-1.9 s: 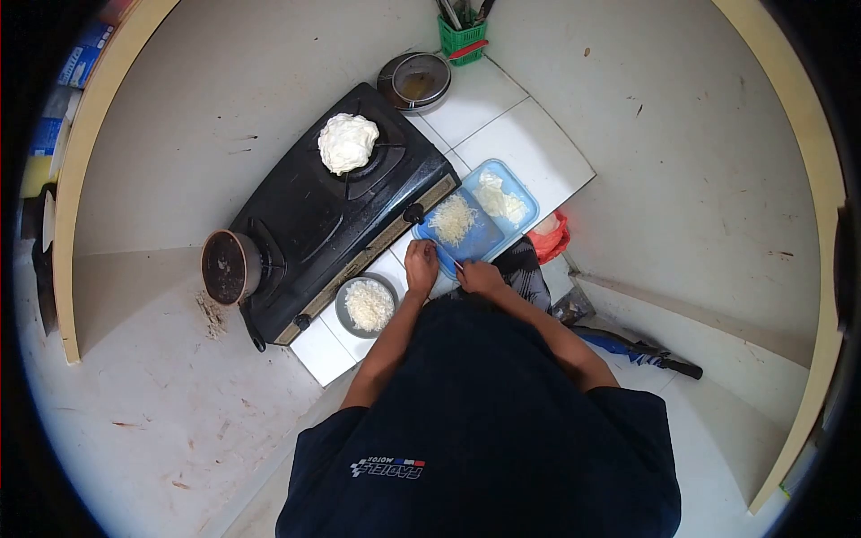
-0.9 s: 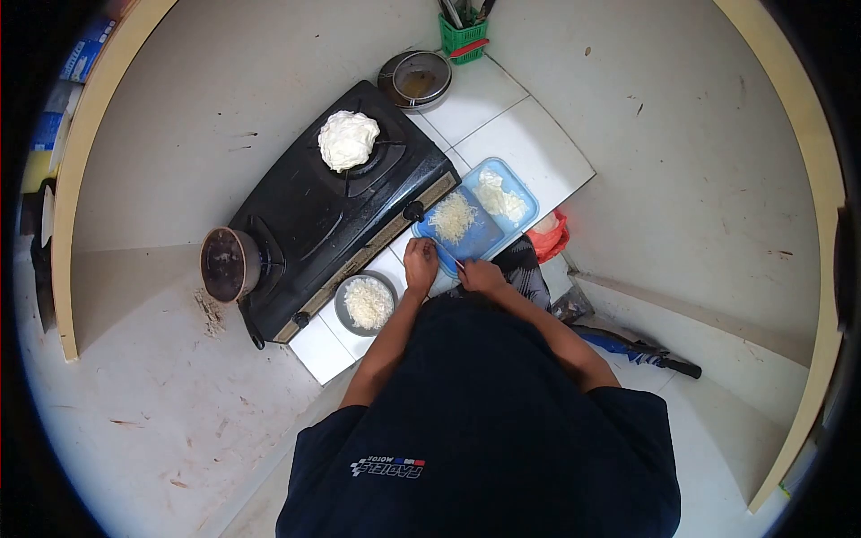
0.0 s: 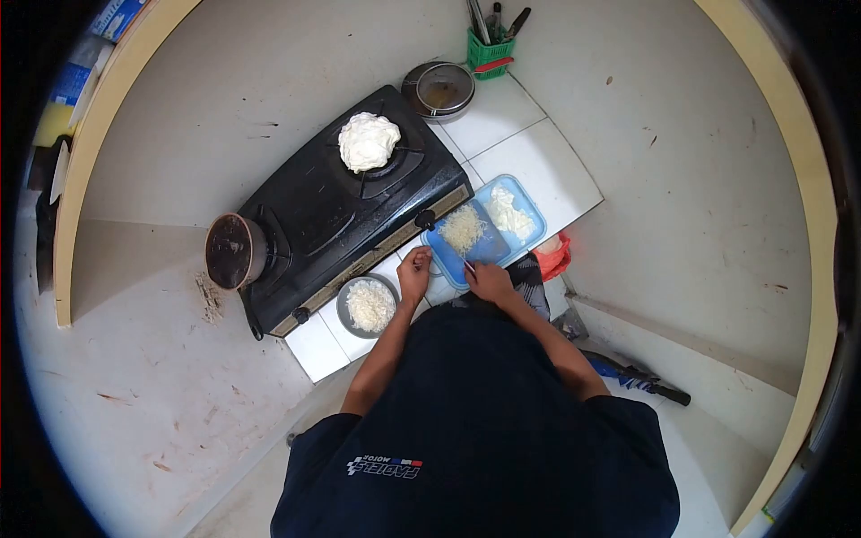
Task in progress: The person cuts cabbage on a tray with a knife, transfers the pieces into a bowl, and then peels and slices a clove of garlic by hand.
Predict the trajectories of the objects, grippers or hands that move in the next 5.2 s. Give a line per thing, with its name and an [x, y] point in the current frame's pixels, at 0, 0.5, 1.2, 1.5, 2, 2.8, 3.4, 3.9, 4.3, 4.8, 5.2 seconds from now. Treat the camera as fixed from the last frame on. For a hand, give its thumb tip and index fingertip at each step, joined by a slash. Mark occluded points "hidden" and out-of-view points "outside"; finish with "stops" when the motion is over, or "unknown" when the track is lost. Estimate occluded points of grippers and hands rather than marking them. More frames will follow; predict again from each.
kitchen knife: [465, 261] [486, 255] [476, 258] [473, 245] [522, 254] [548, 268] [507, 232] [499, 224] stops
white cabbage leaf piece: hidden hidden hidden hidden hidden [499, 220] [476, 229] [453, 237] [467, 237] [464, 254] [470, 256]
left hand: [428, 253]/[429, 249] [457, 260]/[465, 228] [422, 247]/[434, 246] [419, 250]/[431, 248] [471, 236]/[473, 231] [503, 229]/[508, 215] [478, 242]/[477, 214] [461, 241]/[457, 223] [460, 247]/[460, 240] [456, 251]/[461, 246] [463, 258]/[467, 249]
right hand: [465, 272]/[477, 270] [493, 271]/[501, 264] [486, 266]/[498, 265] [484, 252]/[495, 252] [528, 268]/[526, 287] [550, 285]/[541, 302] [515, 250]/[523, 248] [512, 244]/[516, 231] [482, 244]/[483, 231] [475, 254]/[472, 246] [486, 261]/[479, 257]

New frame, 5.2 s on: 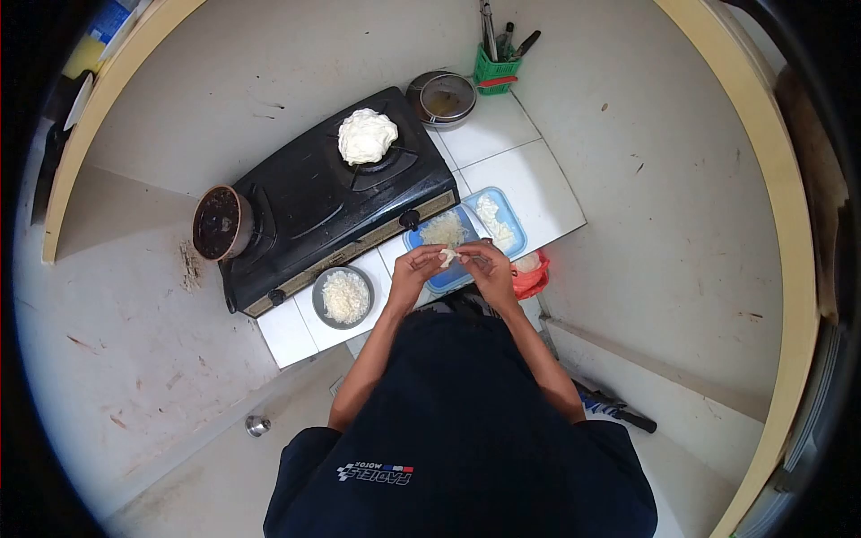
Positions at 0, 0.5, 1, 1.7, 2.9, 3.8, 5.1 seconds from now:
white cabbage leaf piece: [448, 256] [462, 262] [463, 278] [455, 273] [435, 268] [441, 278] [437, 265]
left hand: [441, 257]/[446, 249] [448, 251]/[460, 256] [463, 278]/[465, 274] [452, 279]/[447, 271] [438, 272]/[436, 266] [438, 279]/[436, 278] [434, 268]/[434, 269]
right hand: [463, 262]/[456, 257] [475, 262]/[470, 253] [475, 278]/[470, 265] [469, 274]/[463, 268] [449, 270]/[443, 264] [444, 279]/[445, 278] [444, 267]/[443, 263]

